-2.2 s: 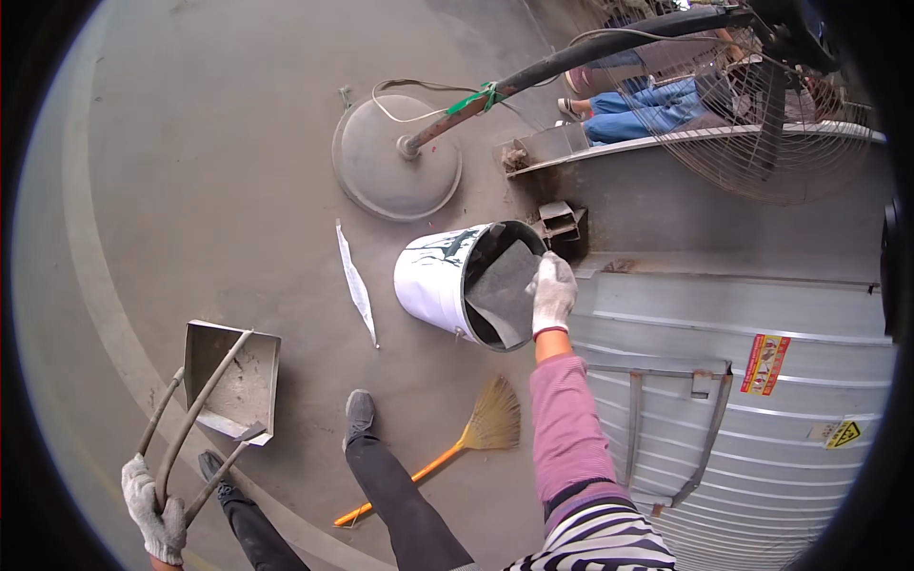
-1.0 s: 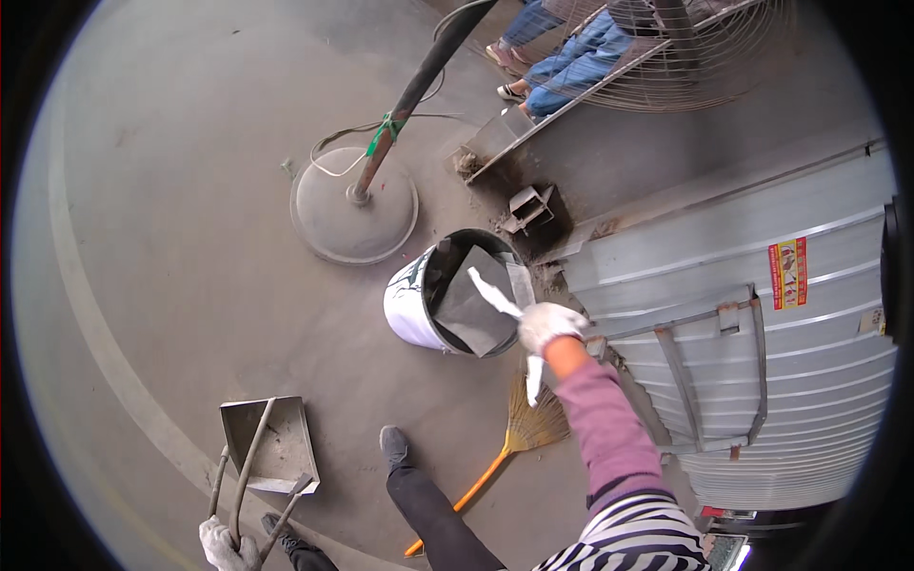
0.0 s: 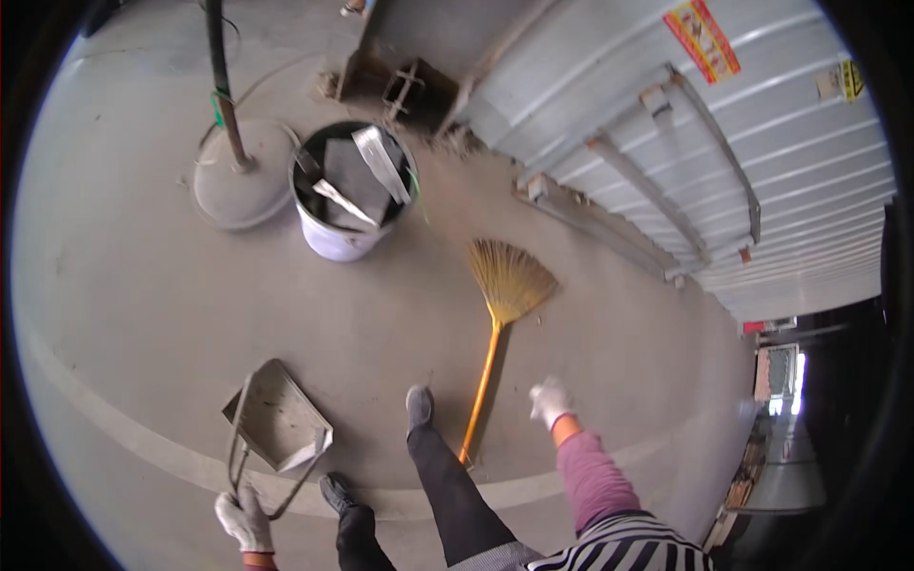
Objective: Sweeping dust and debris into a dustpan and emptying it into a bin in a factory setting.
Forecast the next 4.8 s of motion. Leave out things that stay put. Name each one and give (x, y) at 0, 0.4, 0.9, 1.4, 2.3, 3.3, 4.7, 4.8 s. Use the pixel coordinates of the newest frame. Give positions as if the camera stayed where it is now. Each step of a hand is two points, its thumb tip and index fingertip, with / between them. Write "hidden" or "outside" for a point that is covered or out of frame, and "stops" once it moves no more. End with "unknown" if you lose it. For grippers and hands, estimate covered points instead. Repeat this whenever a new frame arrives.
metal long-handled dustpan: (278, 417) (303, 411) (331, 416) (301, 426) (319, 474) (319, 464) (222, 470) (208, 462)
straw broom with orange handle: (497, 325) (507, 321) (512, 329) (570, 326) (595, 485) (467, 426) (465, 535) (407, 534)
left hand: (245, 487)/(246, 507) (198, 490)/(211, 507) (220, 483)/(232, 501) (209, 474)/(209, 485) (300, 512)/(287, 502) (316, 501)/(305, 487) (231, 513)/(219, 491) (226, 507)/(214, 483)
right hand: (535, 392)/(542, 384) (471, 438)/(479, 439) (465, 438)/(472, 438) (565, 423)/(567, 410) (578, 546)/(580, 544) (481, 529)/(482, 529) outside outside

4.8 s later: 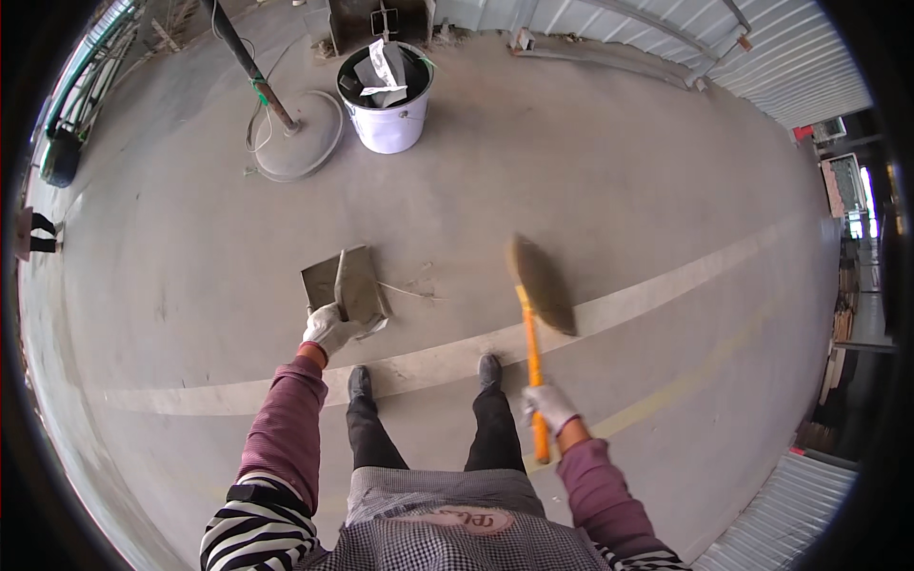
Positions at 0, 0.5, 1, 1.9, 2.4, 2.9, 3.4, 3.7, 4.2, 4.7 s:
metal long-handled dustpan: (344, 290) (318, 296) (298, 284) (247, 361) (262, 367) (240, 369) (270, 348) (255, 350) (282, 364) (247, 354)
straw broom with orange handle: (527, 311) (357, 310) (321, 358) (353, 398) (368, 442) (248, 424) (414, 554) (505, 568) (529, 540) (391, 496)
thin wooden stick: (407, 291) hidden hidden hidden (278, 372) hidden hidden hidden hidden hidden
left hand: (365, 326)/(352, 316) (321, 329)/(315, 320) (308, 325)/(302, 316) (237, 398)/(236, 389) (262, 407)/(261, 397) (235, 398)/(237, 389) (200, 315)/(194, 317) (178, 343)/(177, 331) (180, 370)/(176, 363) (182, 359)/(176, 354)
right hand: (525, 395)/(531, 400) (426, 502)/(426, 475) (356, 489)/(359, 475) (395, 495)/(402, 473) (351, 509)/(358, 503) outside/(299, 551) outside outside (491, 558)/(490, 556) (362, 559)/(374, 545)

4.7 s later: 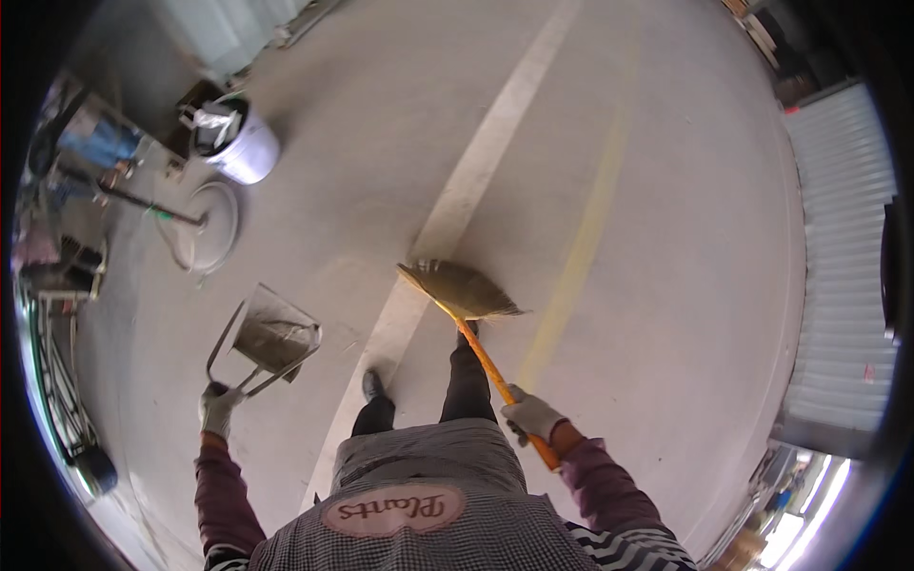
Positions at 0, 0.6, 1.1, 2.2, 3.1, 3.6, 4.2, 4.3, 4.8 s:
metal long-handled dustpan: (274, 337) (249, 361) (242, 366) (227, 375) (210, 394) (143, 304) (138, 123) (148, 108) (174, 99)
straw broom with orange handle: (461, 324) (344, 343) (296, 373) (194, 396) (206, 419) (327, 365) (302, 282) (296, 283) (257, 224)
thin wooden stick: hidden (256, 365) (249, 372) (233, 379) hidden hidden hidden hidden hidden
left hand: (236, 392)/(229, 392) (256, 393)/(248, 387) (260, 393)/(252, 386) (240, 407)/(232, 399) (202, 418)/(200, 416) (118, 305)/(120, 303) (168, 174)/(165, 172) (175, 177)/(176, 177) (188, 184)/(189, 187)
right hand: (507, 409)/(506, 391) (389, 419)/(394, 407) (333, 442)/(336, 436) (277, 495)/(286, 485) (297, 508)/(308, 483) (411, 445)/(410, 453) (372, 382)/(378, 380) (366, 379)/(374, 376) (319, 342)/(328, 342)

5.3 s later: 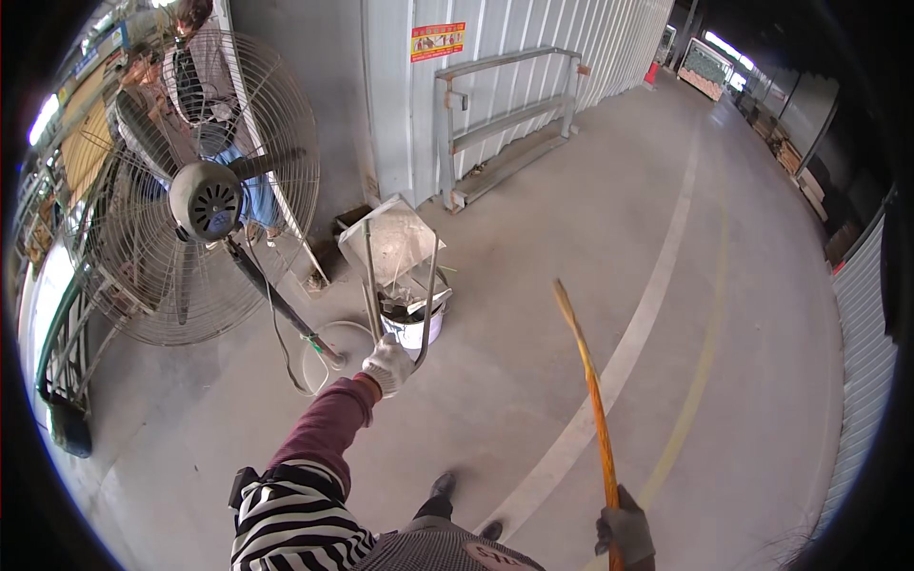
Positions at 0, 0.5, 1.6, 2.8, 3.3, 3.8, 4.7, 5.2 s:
metal long-handled dustpan: (391, 244) (417, 235) (393, 240) (414, 301) (398, 328) (360, 425) (380, 539) (366, 550)
straw broom with orange handle: (591, 378) (501, 281) (566, 349) (465, 422) stops
thin wooden stick: hidden hidden hidden (420, 294) (415, 328) (422, 281) (395, 299) (406, 302)
left hand: (400, 367)/(397, 366) (397, 359)/(396, 357) (392, 365)/(390, 365) (371, 457)/(341, 431) (377, 468)/(346, 459) (364, 523)/(352, 527) outside unknown
right hand: (609, 510)/(608, 498) (556, 422)/(548, 407) (619, 498)/(621, 469) (448, 320)/(452, 312) (449, 352)/(456, 350) (469, 299)/(477, 300) (437, 302)/(443, 303) (420, 240)/(417, 236)

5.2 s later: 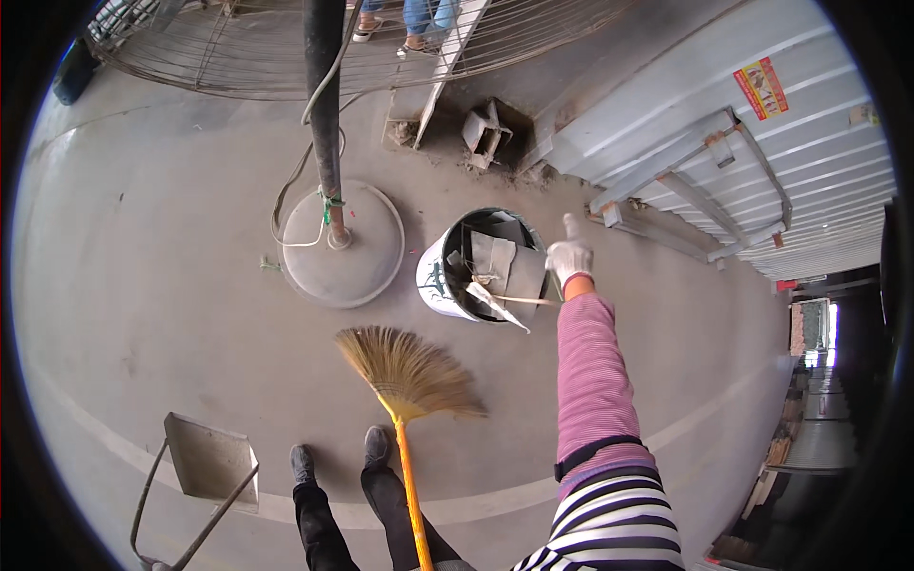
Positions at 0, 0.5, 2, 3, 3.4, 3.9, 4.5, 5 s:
metal long-handled dustpan: (183, 501) (161, 498) hidden hidden hidden hidden hidden hidden
straw broom with orange handle: (400, 425) (394, 424) (50, 201) hidden hidden hidden hidden hidden
right hand: (567, 228)/(567, 218) (405, 547)/(421, 529) unknown

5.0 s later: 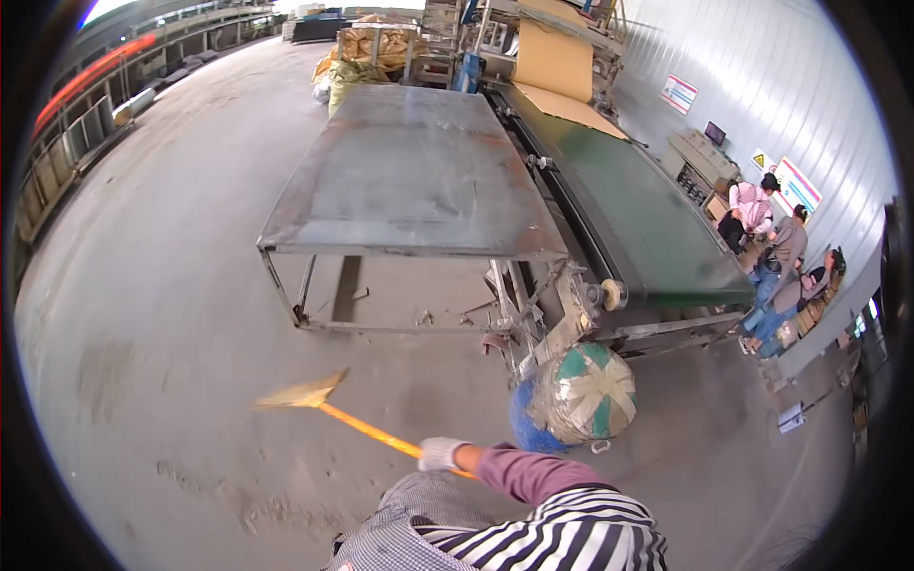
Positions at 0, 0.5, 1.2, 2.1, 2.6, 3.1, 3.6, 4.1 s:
metal long-handled dustpan: hidden hidden (127, 306) (253, 138) (320, 150) (324, 153) (328, 156) (331, 159)
straw broom with orange handle: (324, 407) (196, 304) (209, 182) (292, 179) (275, 176) (291, 177) (307, 170) (319, 164)
left hand: outside (133, 443)/(140, 447) (90, 349)/(94, 351) (222, 139)/(219, 139) (302, 154)/(302, 154) (329, 190)/(335, 191) (289, 152)/(293, 154) (227, 143)/(225, 145)
right hand: (423, 467)/(430, 470) (250, 362)/(258, 365) (218, 217)/(223, 222) (236, 205)/(232, 206) (213, 186)/(208, 187) (236, 183)/(232, 182) (314, 205)/(312, 204) (292, 168)/(289, 171)

